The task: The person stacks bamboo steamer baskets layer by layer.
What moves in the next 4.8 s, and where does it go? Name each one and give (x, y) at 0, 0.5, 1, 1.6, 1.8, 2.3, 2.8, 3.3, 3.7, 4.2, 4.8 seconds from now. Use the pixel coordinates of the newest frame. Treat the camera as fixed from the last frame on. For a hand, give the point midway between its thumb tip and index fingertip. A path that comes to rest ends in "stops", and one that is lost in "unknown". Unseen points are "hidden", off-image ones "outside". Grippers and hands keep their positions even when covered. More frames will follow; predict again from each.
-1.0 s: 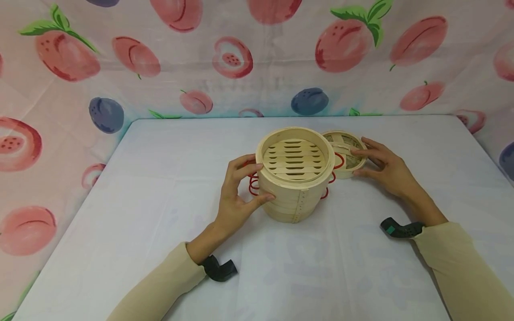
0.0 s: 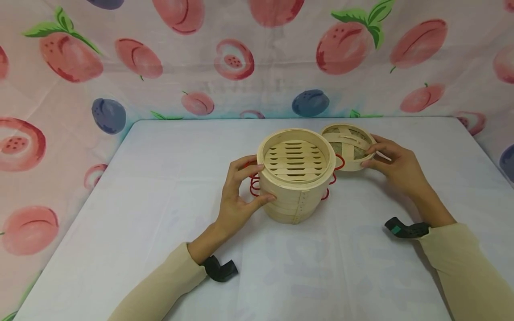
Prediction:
woven bamboo steamer lid: (349, 146) (355, 131) (360, 119) (356, 112) (351, 112) (323, 121) (314, 131) (308, 135) (303, 137) (301, 142) (300, 143)
right hand: (365, 159) (377, 147) (385, 136) (383, 132) (379, 131) (353, 136) (345, 144) (339, 151) (335, 154) (331, 158) (329, 161)

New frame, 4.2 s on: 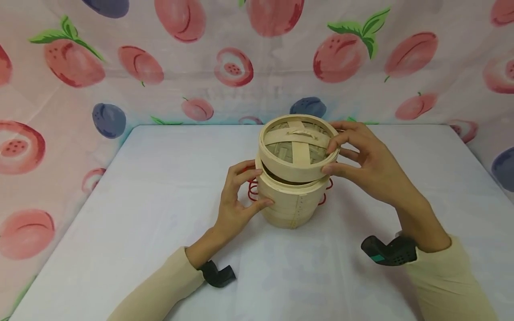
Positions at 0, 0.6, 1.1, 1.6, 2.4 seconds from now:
left hand: (269, 187) (269, 186) (264, 180) (265, 175) (265, 175)
right hand: (328, 163) (326, 165) (324, 169) (321, 173) (325, 172)

